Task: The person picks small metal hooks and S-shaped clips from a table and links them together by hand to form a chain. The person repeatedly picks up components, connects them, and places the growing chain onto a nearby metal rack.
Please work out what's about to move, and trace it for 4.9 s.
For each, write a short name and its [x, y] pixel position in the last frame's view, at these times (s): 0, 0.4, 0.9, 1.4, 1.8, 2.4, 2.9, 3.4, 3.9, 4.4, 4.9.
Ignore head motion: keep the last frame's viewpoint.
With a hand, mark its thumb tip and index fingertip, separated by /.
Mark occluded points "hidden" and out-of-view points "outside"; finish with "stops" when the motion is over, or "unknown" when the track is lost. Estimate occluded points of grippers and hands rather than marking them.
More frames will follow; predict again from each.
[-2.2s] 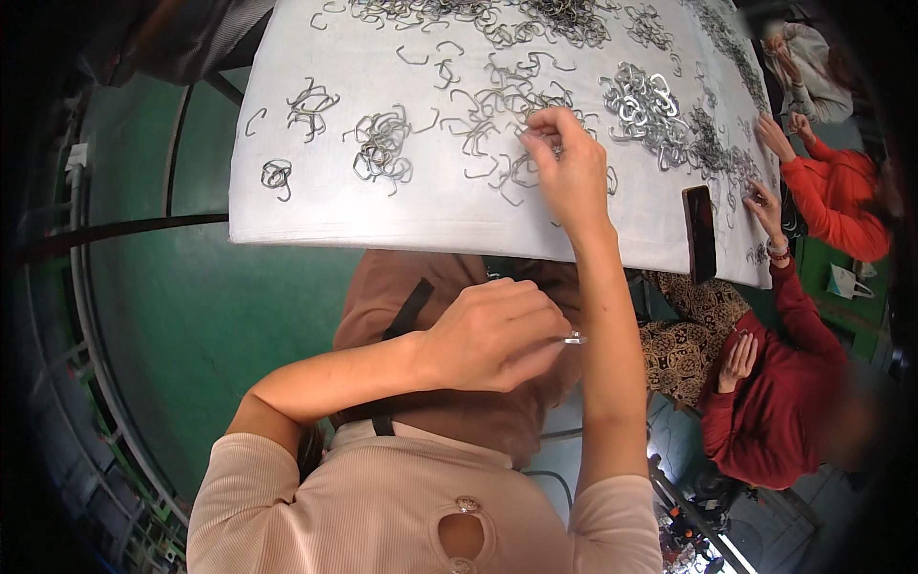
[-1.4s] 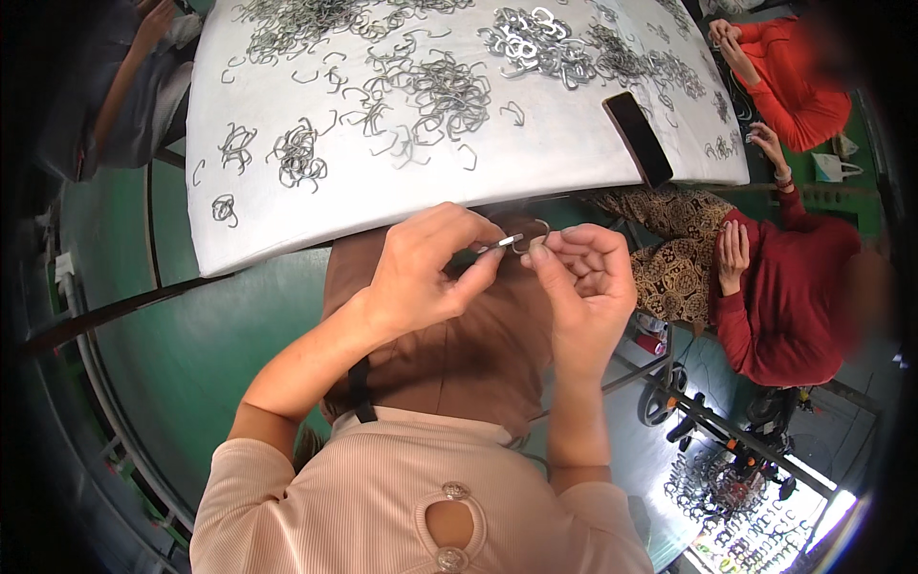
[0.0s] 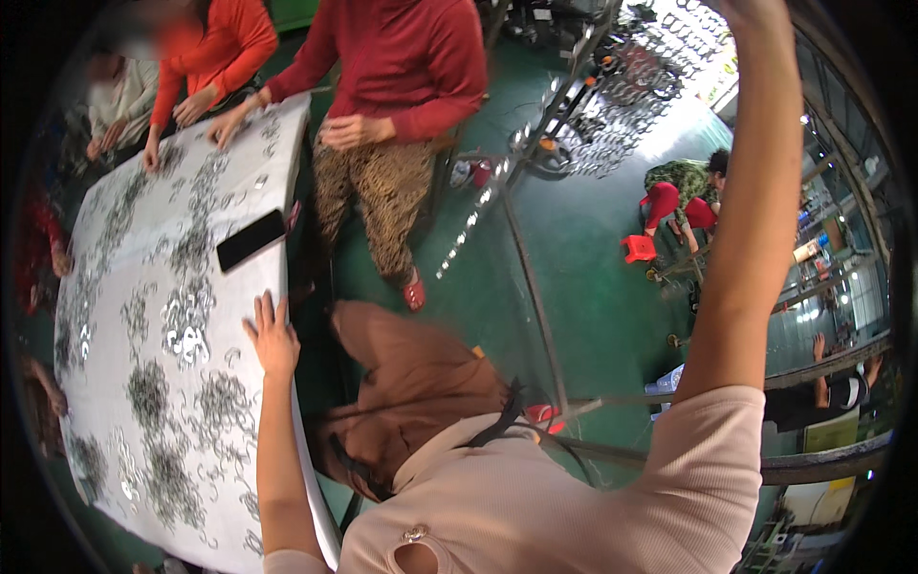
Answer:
long chain of metal hooks and clips: [499, 172] [613, 174] [673, 149] [692, 103] [629, 141] [629, 141] [629, 141] hidden hidden hidden hidden
short chain of metal hooks and clips: hidden hidden hidden hidden hidden hidden [597, 198] [603, 205] [488, 226] [328, 327] [305, 398]
shiny metal clip: hidden hidden hidden hidden hidden hidden hidden hidden hidden [190, 361] [237, 406]
left hand: [286, 329]/[282, 297] [273, 342]/[271, 308] [273, 348]/[270, 315] [270, 351]/[266, 320] [269, 353]/[265, 321] [261, 351]/[260, 320] [258, 350]/[258, 319] [275, 341]/[270, 312] [217, 360]/[203, 355] [182, 358]/[180, 357] [240, 411]/[234, 405]

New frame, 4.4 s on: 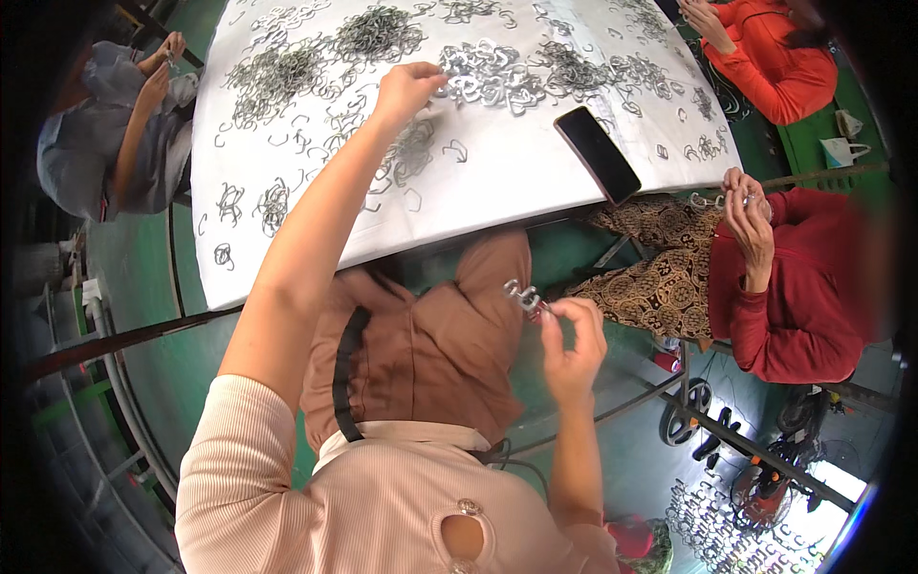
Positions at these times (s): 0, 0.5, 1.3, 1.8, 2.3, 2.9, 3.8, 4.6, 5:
short chain of metal hooks and clips: [525, 297] [432, 275] [413, 268] [415, 279] [416, 278] [423, 269] [447, 253] [423, 258] [417, 260]
thin wire hook: hidden hidden hidden hidden [381, 134] [435, 265] [457, 262] [433, 260] hidden
shiny metal clip: [440, 89] [401, 172] [417, 266] [417, 279] [418, 277] [427, 267] hidden hidden hidden
shiny metal clip: hidden hidden hidden hidden hidden hidden [434, 80] [418, 227] [407, 255]
left hand: [442, 78]/[443, 74] [395, 180]/[401, 166] [404, 279]/[407, 268] [407, 289]/[406, 281] [407, 288]/[409, 279] [415, 278]/[415, 269] [462, 115]/[451, 109] [411, 233]/[412, 226] [395, 263]/[397, 250]
right hand: [545, 316]/[553, 311] [446, 283]/[452, 281] [436, 268]/[445, 255] [366, 179]/[371, 176] [380, 138]/[386, 143] [444, 270]/[460, 252] [460, 271]/[474, 265] [435, 268]/[445, 259] [426, 267]/[436, 258]

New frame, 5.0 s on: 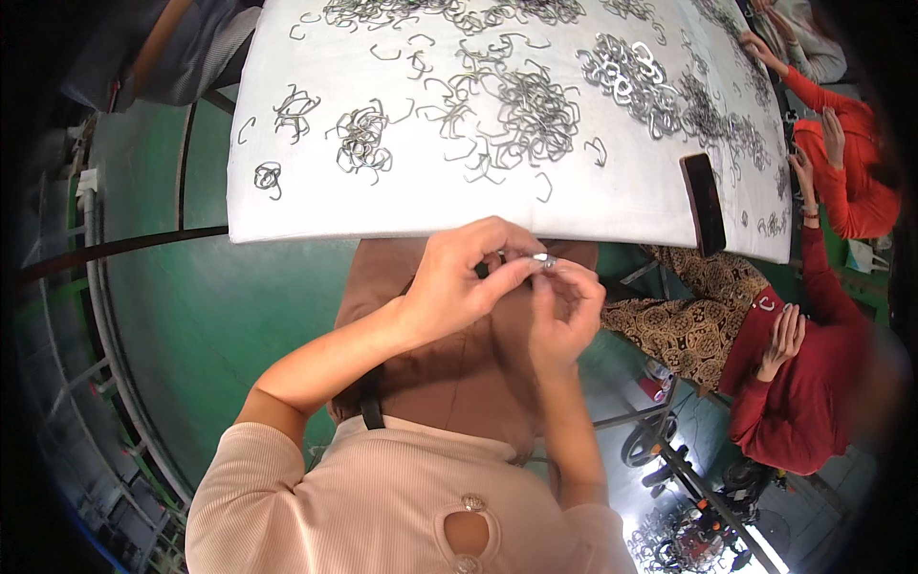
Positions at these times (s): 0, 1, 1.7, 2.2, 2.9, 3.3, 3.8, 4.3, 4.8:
short chain of metal hooks and clips: [544, 263] [505, 255] [503, 252] [502, 254] [525, 255] [554, 267] [569, 259] [550, 268] [536, 281]
thin wire hook: hidden hidden hidden [467, 81] [554, 262] [569, 276] [571, 273] [560, 280] [547, 292]
shiny metal clip: [544, 258] [508, 255] [506, 251] [505, 254] [528, 254] hidden hidden hidden hidden
shiny metal clip: hidden hidden hidden hidden hidden hidden hidden [623, 104] [617, 130]
left hand: [526, 262]/[532, 248] [497, 262]/[499, 250] [494, 258]/[500, 247] [494, 260]/[500, 249] [510, 259]/[515, 246] [530, 249]/[539, 232] [605, 91]/[610, 72] [608, 119]/[618, 110] [611, 131]/[626, 123]
right hand: [541, 270]/[560, 265] [454, 123]/[453, 117] [501, 139]/[501, 136] [468, 80]/[478, 76] [557, 270]/[578, 254] [569, 287]/[586, 282] [570, 285]/[587, 284] [561, 293]/[577, 288] [548, 304]/[565, 301]

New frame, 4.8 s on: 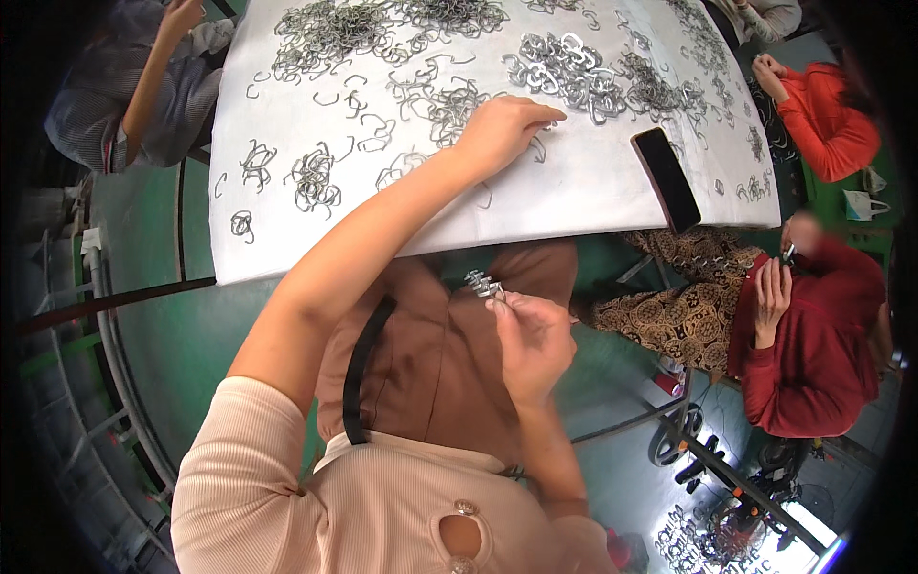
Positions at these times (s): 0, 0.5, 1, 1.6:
short chain of metal hooks and clips: [483, 286] [494, 266] [474, 269] [462, 277]
shiny metal clip: [549, 123] [492, 248] [478, 268] [465, 276]
left hand: [544, 126]/[558, 114] [483, 256]/[480, 245] [466, 275]/[465, 262] [457, 284]/[457, 271]
right hand: [501, 307]/[515, 300] [494, 283]/[510, 276] [525, 228]/[529, 219] [462, 110]/[470, 106]

